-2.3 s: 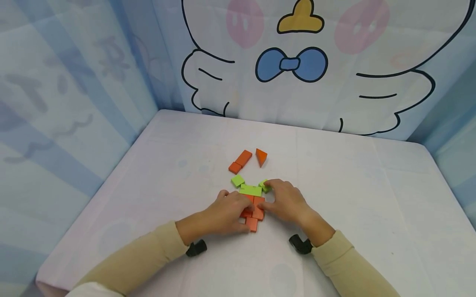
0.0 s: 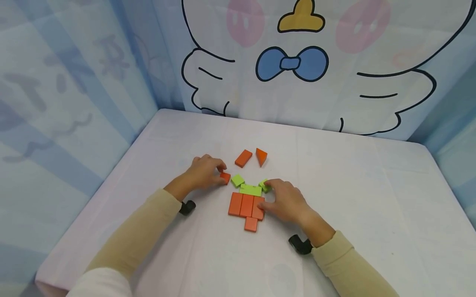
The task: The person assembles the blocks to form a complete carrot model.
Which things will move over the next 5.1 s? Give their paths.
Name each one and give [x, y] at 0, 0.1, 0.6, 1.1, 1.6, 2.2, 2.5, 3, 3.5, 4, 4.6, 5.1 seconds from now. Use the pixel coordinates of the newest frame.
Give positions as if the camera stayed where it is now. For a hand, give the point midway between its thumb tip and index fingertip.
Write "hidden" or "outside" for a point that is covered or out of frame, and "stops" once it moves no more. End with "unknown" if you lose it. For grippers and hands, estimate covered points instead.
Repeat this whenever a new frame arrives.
orange square block: [225, 177] [225, 178] [225, 184] [234, 206] [236, 218] [238, 222] stops
left hand: [228, 176] [227, 177] [224, 182] [233, 204] [236, 217] [237, 219] [239, 217] [240, 217] [240, 203] [241, 159] stops

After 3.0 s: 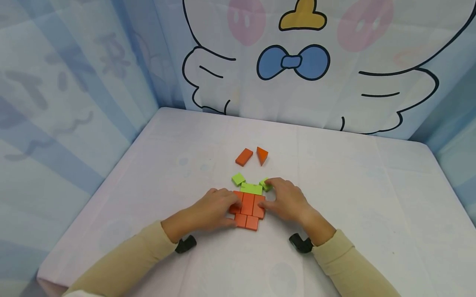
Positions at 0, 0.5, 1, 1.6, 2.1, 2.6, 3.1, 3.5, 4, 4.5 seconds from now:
orange rectangular block: [244, 157] [244, 157] [244, 157] [245, 156] [245, 155] [244, 174] [241, 207] [245, 231] stops
left hand: [240, 216] [241, 202] [242, 158] [243, 156] [244, 155] [243, 173] [239, 205] [243, 228] [243, 233] [247, 228]

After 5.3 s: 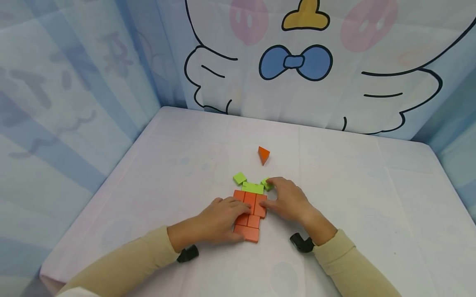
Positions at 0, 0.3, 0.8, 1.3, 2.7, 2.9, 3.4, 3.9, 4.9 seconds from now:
orange square block: [254, 221] [254, 220] [254, 218] hidden [255, 207] stops
orange square block: [242, 220] [243, 218] [243, 216] hidden [244, 205] stops
orange rectangular block: [247, 233] [248, 231] [249, 229] hidden [249, 217] stops
green square block: [267, 184] [266, 183] [267, 182] [267, 181] [267, 174] stops
green rectangular block: [253, 188] [252, 187] [252, 185] hidden [252, 176] stops
orange rectangular block: [239, 196] [239, 194] [239, 192] hidden [240, 184] stops
orange rectangular block: [250, 201] [250, 200] [250, 198] hidden [250, 189] stops
orange rectangular block: [260, 205] [261, 204] [261, 202] hidden [261, 193] stops
right hand: [265, 191] [265, 190] [265, 189] [269, 188] [269, 179] [271, 173] [269, 154] [263, 153] [267, 155]

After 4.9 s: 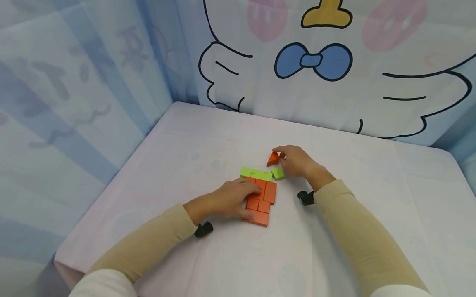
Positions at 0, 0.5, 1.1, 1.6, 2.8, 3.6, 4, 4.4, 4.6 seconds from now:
orange triangular block: [274, 159] [272, 159] [282, 158] [289, 191] [283, 208] [269, 232] [259, 235] [257, 226] [257, 226]
left hand: [260, 204] [260, 205] [260, 204] [260, 203] [260, 205] [261, 204] [259, 198] [256, 194] [255, 193]
right hand: [279, 155] [274, 156] [284, 158] [291, 191] [284, 209] [271, 234] [260, 236] [257, 227] [257, 227]

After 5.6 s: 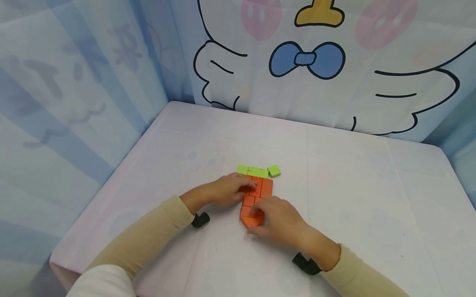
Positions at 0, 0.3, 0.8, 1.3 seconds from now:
left hand: [251, 190] [244, 177] [239, 174] [243, 162]
right hand: [253, 219] [272, 187] [276, 176] [276, 171]

